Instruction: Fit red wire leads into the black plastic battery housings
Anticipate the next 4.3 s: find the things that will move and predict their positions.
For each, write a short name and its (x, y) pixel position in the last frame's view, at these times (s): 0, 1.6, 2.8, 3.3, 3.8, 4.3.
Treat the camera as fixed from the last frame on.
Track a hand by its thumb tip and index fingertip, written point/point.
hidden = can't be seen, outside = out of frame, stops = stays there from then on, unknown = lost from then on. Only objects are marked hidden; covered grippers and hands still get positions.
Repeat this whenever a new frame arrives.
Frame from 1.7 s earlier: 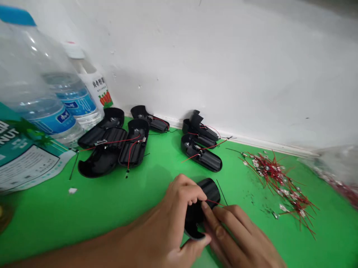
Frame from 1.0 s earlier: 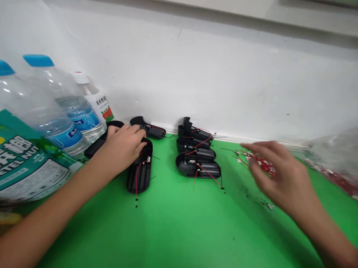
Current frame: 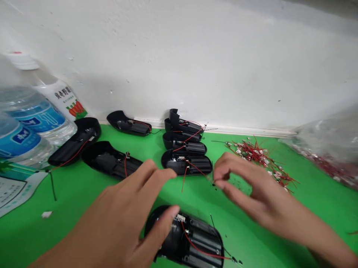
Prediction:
black plastic battery housing: (186, 237) (194, 243) (204, 243) (210, 248) (209, 238) (207, 239)
red wire lead with metal contact: (210, 179) (210, 248) hidden hidden hidden (235, 243)
left hand: (168, 206)/(174, 182) (173, 264)/(194, 232) outside/(197, 239) outside/(195, 248) outside/(193, 236) outside/(189, 235)
right hand: (220, 178)/(218, 183) (225, 255)/outside (214, 252)/(210, 266) (225, 255)/outside (218, 241)/(212, 253) (214, 234)/(207, 247)

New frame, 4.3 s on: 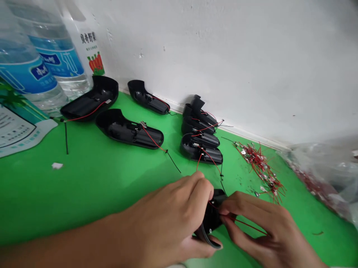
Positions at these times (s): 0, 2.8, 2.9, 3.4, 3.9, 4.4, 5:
black plastic battery housing: (211, 217) (216, 213) (217, 214) (205, 121) (210, 125) stops
black plastic battery housing: (130, 130) (130, 130) (130, 130) (134, 135) (188, 219) (186, 208) (189, 211)
red wire lead with metal contact: (243, 223) (214, 229) (216, 229) (200, 128) (202, 130) stops
left hand: (205, 240)/(203, 210) (214, 254)/(209, 200) (219, 256)/(212, 197) (120, 141)/(129, 131) (165, 216)/(182, 192) (171, 216)/(187, 182) (179, 224)/(188, 184)

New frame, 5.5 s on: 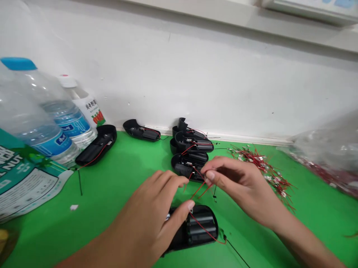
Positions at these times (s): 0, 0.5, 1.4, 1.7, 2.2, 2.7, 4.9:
black plastic battery housing: (187, 228) (187, 228) (187, 228) (187, 228) (192, 221) (204, 229) (206, 229)
red wire lead with metal contact: (199, 189) (187, 185) (206, 207) (204, 206) (210, 220) (218, 227) hidden
red wire lead with metal contact: (205, 191) (191, 188) (191, 181) stops
left hand: (186, 200)/(193, 189) (179, 189)/(181, 200) (186, 203)/(191, 218) (180, 242)/(182, 210) (169, 237)/(188, 212) (208, 248)/(217, 207) (193, 247)/(207, 210)
right hand: (206, 173)/(202, 177) (193, 178)/(186, 174) (193, 208)/(201, 223) (200, 203)/(218, 229) (212, 222)/(216, 244) (226, 233)/(233, 260) (216, 232)/(217, 244)

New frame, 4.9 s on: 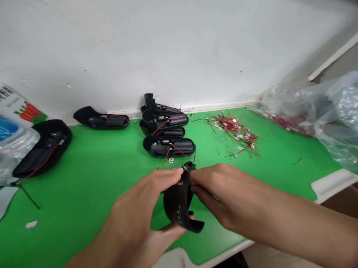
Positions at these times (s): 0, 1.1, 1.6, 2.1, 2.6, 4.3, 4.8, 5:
black plastic battery housing: (182, 197) (180, 197) (180, 189) (184, 191) (195, 205) (193, 157) stops
red wire lead with metal contact: hidden hidden (210, 184) (187, 201) (193, 217) (185, 166) stops
red wire lead with metal contact: (169, 158) (169, 158) (169, 158) (169, 158) (169, 158) hidden (164, 187) (155, 212)
left hand: (177, 215)/(180, 180) (179, 216)/(177, 176) (175, 208)/(176, 173) (179, 210)/(176, 176) (163, 223)/(173, 194) (96, 133)/(107, 123) (111, 139)/(116, 135) (107, 139)/(115, 137)
right hand: (196, 196)/(198, 205) (208, 198)/(197, 202) (205, 183)/(198, 184) (206, 208)/(184, 189) (209, 214)/(197, 200) unknown

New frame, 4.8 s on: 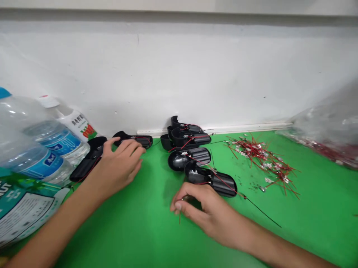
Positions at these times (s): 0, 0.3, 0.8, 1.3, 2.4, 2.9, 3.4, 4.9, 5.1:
black plastic battery housing: (133, 141) (131, 141) (129, 149) (150, 213) (137, 246) (139, 264) outside (149, 197) (150, 200)
red wire lead with metal contact: (180, 212) (170, 240) (171, 224) (170, 238) (167, 257) outside outside hidden hidden
left hand: (138, 156)/(141, 152) (134, 155)/(140, 154) (134, 156)/(137, 146) (158, 234)/(157, 221) (127, 259)/(123, 221) unknown
right hand: (173, 208)/(175, 217) (165, 246)/(165, 248) (165, 230)/(169, 238) (165, 251)/(185, 260) outside outside outside (167, 194)/(169, 205) (168, 196)/(166, 207)

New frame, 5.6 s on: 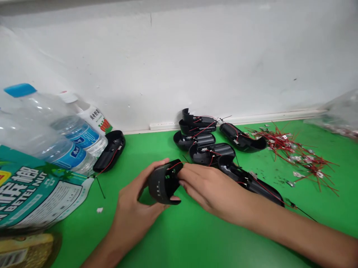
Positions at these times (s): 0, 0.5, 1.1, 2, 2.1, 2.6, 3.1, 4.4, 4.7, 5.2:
black plastic battery housing: (166, 182) (168, 190) (169, 190) (166, 187) (166, 189) (166, 194) (162, 184) (172, 168) stops
black plastic battery housing: (110, 151) (110, 151) (110, 151) (110, 151) (110, 151) (110, 151) (110, 151) (171, 222) (194, 249) outside
red wire lead with metal contact: hidden hidden hidden (198, 186) (197, 186) (180, 203) (172, 196) (164, 177) (164, 177) hidden
red wire lead with metal contact: hidden hidden hidden hidden hidden hidden hidden hidden (269, 133) (227, 186)
left hand: (175, 195)/(165, 164) (182, 204)/(169, 167) (181, 204)/(168, 169) (181, 200)/(163, 168) (181, 200)/(159, 168) (182, 204)/(161, 174) (175, 193)/(158, 169) unknown
right hand: (183, 184)/(182, 188) (189, 193)/(194, 199) (188, 198)/(187, 200) (189, 192)/(181, 187) (187, 193)/(179, 181) (191, 213)/(166, 187) (184, 218)/(163, 187) (264, 139)/(264, 143) (274, 127)/(274, 134) (233, 169)/(233, 174)

